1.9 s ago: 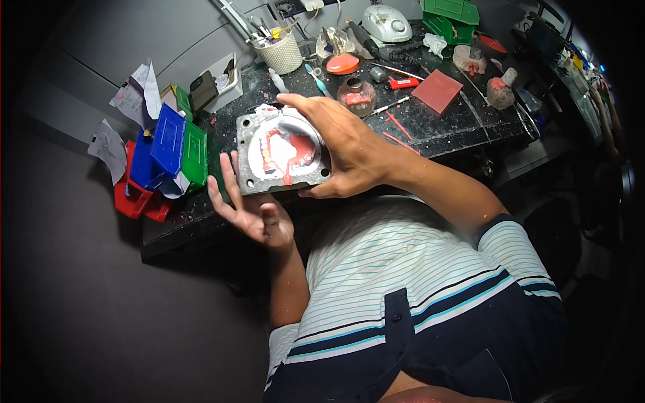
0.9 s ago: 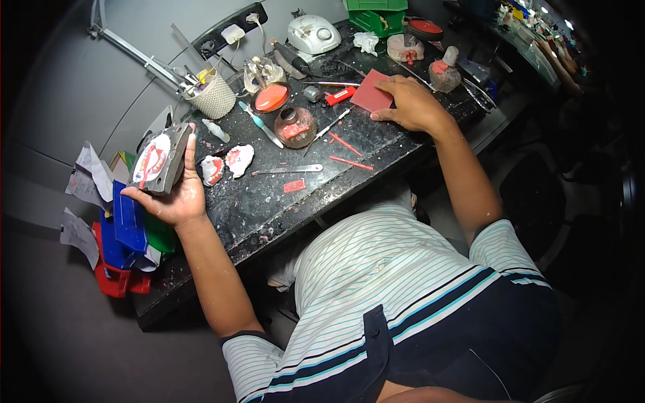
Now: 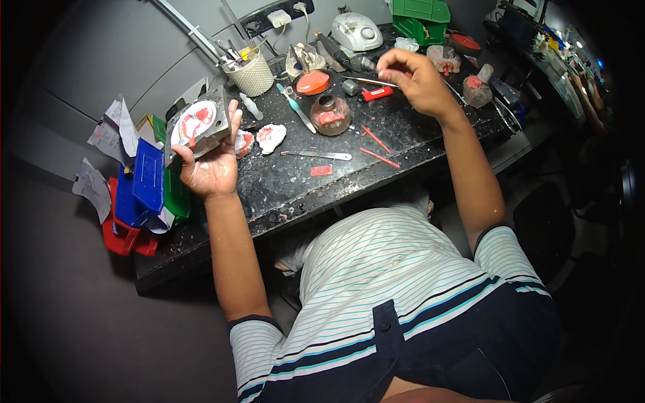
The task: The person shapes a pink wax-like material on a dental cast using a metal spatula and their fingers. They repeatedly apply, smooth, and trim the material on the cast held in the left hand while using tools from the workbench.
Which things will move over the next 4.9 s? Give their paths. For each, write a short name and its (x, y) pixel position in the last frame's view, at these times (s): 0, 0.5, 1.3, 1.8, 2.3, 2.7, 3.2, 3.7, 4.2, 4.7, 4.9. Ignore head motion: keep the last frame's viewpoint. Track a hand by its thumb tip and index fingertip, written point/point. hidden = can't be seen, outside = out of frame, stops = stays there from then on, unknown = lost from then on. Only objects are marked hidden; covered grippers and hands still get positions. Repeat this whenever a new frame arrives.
metal dental flask with plaster cast and pink wax: (199, 124) (195, 134) (255, 132) (263, 137) (268, 141) (272, 142) (281, 145) stops
double-ended metal wax spatula with white grip: (388, 72) (379, 46) (376, 58) (370, 62) (370, 70) (362, 76) (341, 97) (339, 100) stops
left hand: (167, 149)/(195, 106) (157, 164)/(190, 110) (219, 137)/(241, 105) (225, 138)/(254, 105) (215, 136)/(251, 109) (218, 136)/(259, 109) (238, 131)/(270, 106) stops
right hand: (380, 75)/(380, 70) (373, 52)/(367, 47) (371, 61)/(363, 57) (377, 62)/(369, 55) (372, 69)/(366, 64) (366, 76)/(359, 70) (335, 109)/(327, 104) (334, 111)/(327, 106) (336, 112)/(329, 107) (333, 111)/(327, 108) (338, 107)/(331, 104)

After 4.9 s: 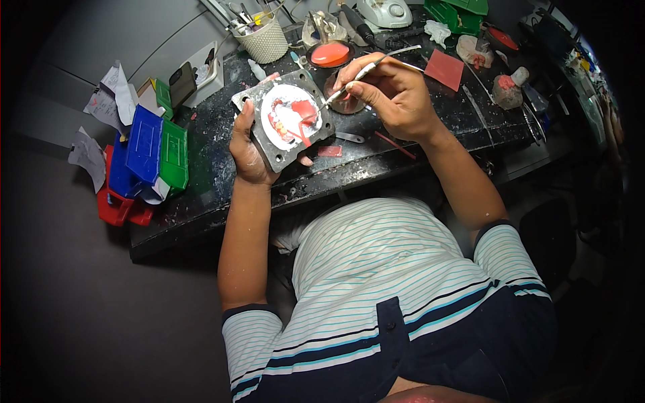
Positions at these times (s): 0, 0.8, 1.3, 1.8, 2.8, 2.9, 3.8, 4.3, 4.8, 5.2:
metal dental flask with plaster cast and pink wax: (286, 119) (284, 118) (286, 117) (285, 117) (285, 118) (285, 118) (273, 121) stops
double-ended metal wax spatula with white grip: (355, 78) (366, 65) (353, 76) (354, 78) (350, 80) (350, 80) (389, 51) stops
right hand: (355, 84)/(348, 80) (364, 69)/(359, 64) (347, 88)/(339, 83) (348, 86)/(341, 86) (346, 88)/(338, 84) (346, 88)/(338, 83) (391, 49)/(384, 43) stops

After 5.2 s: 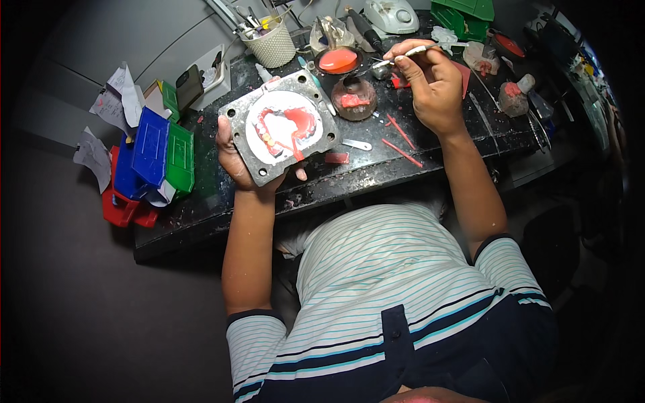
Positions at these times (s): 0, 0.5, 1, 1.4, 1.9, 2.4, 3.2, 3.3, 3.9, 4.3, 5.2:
double-ended metal wax spatula with white grip: (398, 58) (399, 58) (400, 58) (401, 56) (403, 44) (337, 91) (336, 92) (334, 91) (376, 67) (410, 43) (336, 91)
left hand: (210, 119)/(274, 83) (208, 121)/(275, 83) (208, 120)/(275, 84) (204, 121)/(268, 84) (204, 120)/(267, 86) (213, 116)/(283, 90) (211, 118)/(280, 88) (211, 117)/(279, 86) (209, 120)/(276, 90) (207, 118)/(276, 91) (215, 113)/(287, 89)
right hand: (398, 57)/(393, 52) (399, 57)/(394, 52) (399, 58)/(395, 52) (400, 58)/(395, 51) (401, 45)/(396, 40) (331, 99)/(324, 92) (328, 100)/(321, 95) (327, 100)/(320, 94) (375, 67)/(369, 58) (410, 42)/(405, 35) (330, 100)/(322, 91)

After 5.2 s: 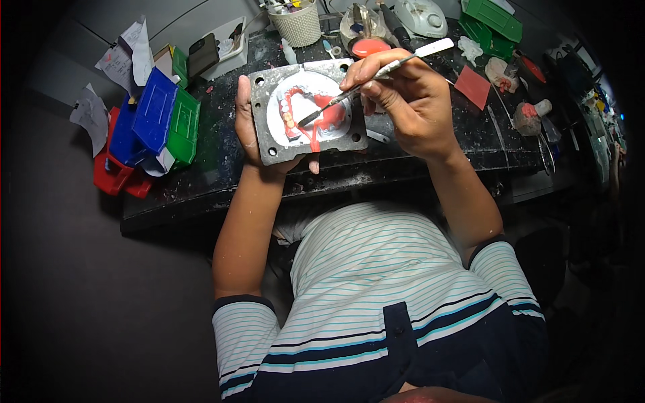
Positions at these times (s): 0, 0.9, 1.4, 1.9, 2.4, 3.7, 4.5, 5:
double-ended metal wax spatula with white grip: (374, 78) (391, 80) (438, 41) (382, 106) (381, 102) (381, 88) (441, 53) (407, 70)
left hand: (233, 82)/(316, 68) (233, 84)/(309, 68) (238, 79)/(310, 66) (242, 75)/(307, 63) (247, 74)/(312, 65) (238, 80)/(307, 64) stops
right hand: (365, 85)/(360, 75) (388, 81)/(380, 73) (436, 43)/(428, 36) (365, 111)/(356, 107) (367, 119)/(356, 108) (387, 84)/(380, 79) (438, 53)/(433, 48) (416, 64)/(410, 59)

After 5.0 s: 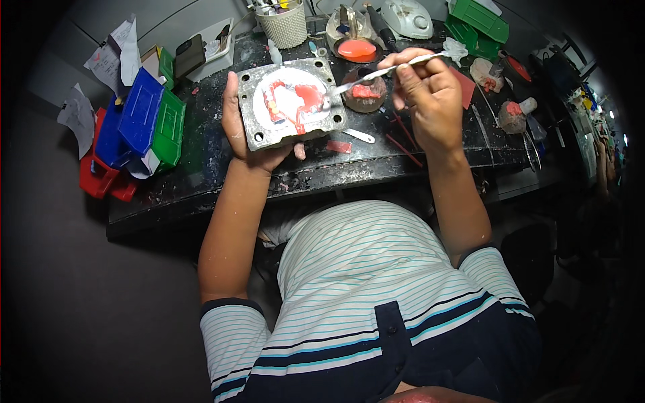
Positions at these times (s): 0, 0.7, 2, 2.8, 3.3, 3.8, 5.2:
double-ended metal wax spatula with white grip: (392, 70) (366, 89) (367, 83) (415, 61) (375, 82) (375, 82) (432, 56)
right hand: (401, 64)/(395, 59) (367, 85)/(362, 79) (370, 78)/(363, 75) (413, 62)/(408, 54) (368, 87)/(362, 79) (368, 88)/(361, 78) (430, 56)/(426, 49)

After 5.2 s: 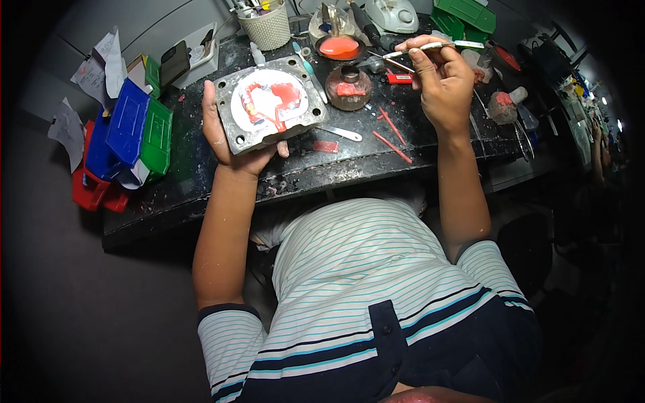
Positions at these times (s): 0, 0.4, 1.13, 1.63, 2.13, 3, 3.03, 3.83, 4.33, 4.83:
double-ended metal wax spatula with white grip: (416, 49) (410, 38) (360, 86) (360, 86) (414, 53) (351, 157) (348, 161) (324, 166) (332, 163) (327, 165)
left hand: (202, 88)/(268, 67) (199, 88)/(269, 67) (204, 87)/(275, 68) (204, 88)/(274, 67) (206, 86)/(271, 66) (213, 81)/(276, 70) (212, 81)/(276, 72) (204, 86)/(261, 69) (198, 88)/(263, 69) (199, 88)/(264, 68)
right hand: (415, 49)/(411, 43) (408, 37)/(403, 29) (351, 93)/(348, 85) (351, 92)/(348, 85) (417, 49)/(412, 45) (345, 142)/(338, 134) (339, 152)/(332, 145) (321, 172)/(312, 155) (331, 171)/(321, 151) (329, 171)/(320, 152)

